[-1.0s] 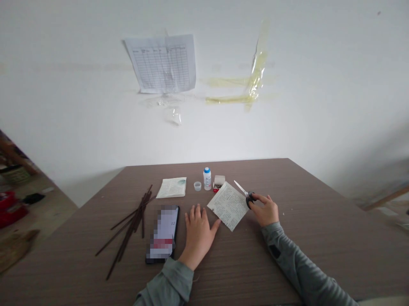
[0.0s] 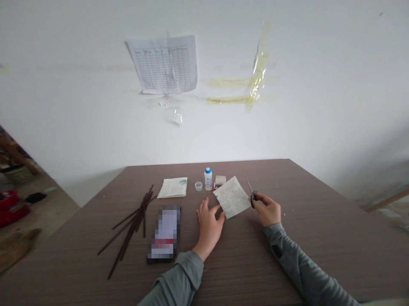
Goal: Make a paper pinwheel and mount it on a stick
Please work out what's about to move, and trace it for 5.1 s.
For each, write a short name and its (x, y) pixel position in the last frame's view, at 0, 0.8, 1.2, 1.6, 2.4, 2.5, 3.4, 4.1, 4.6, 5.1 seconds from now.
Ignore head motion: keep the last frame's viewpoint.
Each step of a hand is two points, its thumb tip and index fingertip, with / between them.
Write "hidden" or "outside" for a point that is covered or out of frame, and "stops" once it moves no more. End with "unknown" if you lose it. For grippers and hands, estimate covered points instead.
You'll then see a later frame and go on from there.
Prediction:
creased square of printed paper: (232, 197) (229, 198) (229, 198) (220, 191) (210, 185) stops
black-handled scissors: (252, 195) (250, 195) (253, 194) (253, 198) (239, 216) (236, 215) (230, 223) stops
left hand: (219, 213)/(221, 207) (224, 209)/(218, 207) (231, 214)/(221, 215) (222, 207)/(213, 210) (217, 203)/(208, 205) stops
right hand: (249, 198)/(251, 195) (246, 198)/(248, 196) (247, 196)/(250, 196) (247, 198)/(248, 195) (230, 214)/(230, 213) (228, 216)/(228, 217) (222, 227)/(224, 229) stops

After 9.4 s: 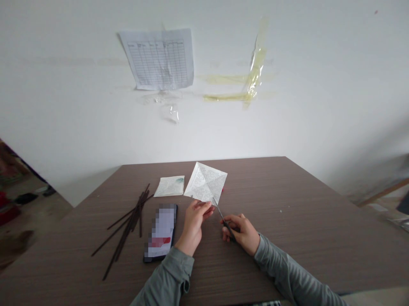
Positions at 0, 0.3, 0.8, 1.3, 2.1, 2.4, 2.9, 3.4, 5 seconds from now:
creased square of printed paper: (206, 183) (208, 184) (209, 184) (209, 184) (211, 185) (211, 185) stops

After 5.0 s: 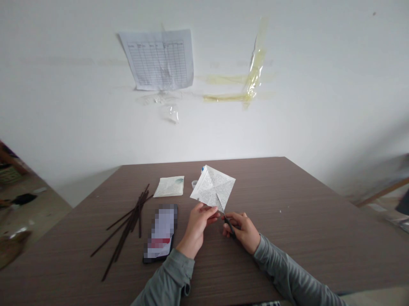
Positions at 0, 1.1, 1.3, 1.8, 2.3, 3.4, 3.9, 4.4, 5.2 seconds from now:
creased square of printed paper: (213, 188) (214, 188) (214, 188) (215, 188) (215, 189) (213, 196) (219, 204) (223, 198) (225, 195)
black-handled scissors: (225, 217) (225, 217) (225, 217) (225, 217) (225, 217) (243, 206) stops
left hand: (221, 207)/(212, 209) (220, 202)/(211, 207) (220, 203)/(211, 208) (220, 202)/(212, 207) (221, 201)/(211, 207) (213, 204)/(202, 209) unknown
right hand: (218, 221)/(219, 222) (218, 223)/(218, 220) (218, 223)/(218, 221) (218, 222)/(219, 222) (217, 221)/(219, 223) (236, 205)/(238, 201) (233, 208)/(240, 205) stops

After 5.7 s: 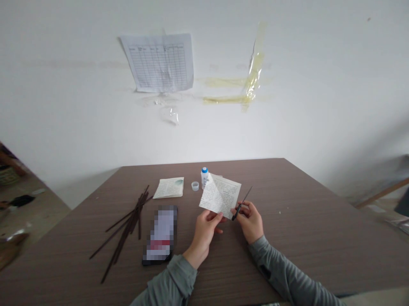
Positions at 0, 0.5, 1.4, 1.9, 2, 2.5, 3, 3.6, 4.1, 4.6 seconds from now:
creased square of printed paper: (221, 196) (220, 196) (212, 190) (204, 186) (202, 186) stops
black-handled scissors: (240, 206) (239, 206) (236, 214) (227, 220) (225, 221) (223, 224) stops
left hand: (228, 212)/(221, 211) (224, 210)/(218, 211) (217, 209)/(211, 211) (212, 204)/(205, 207) stops
right hand: (230, 207)/(238, 205) (228, 208)/(237, 205) (228, 211)/(233, 207) (219, 221)/(222, 222) (217, 223)/(220, 224) (215, 230)/(219, 230) (213, 233)/(218, 232) stops

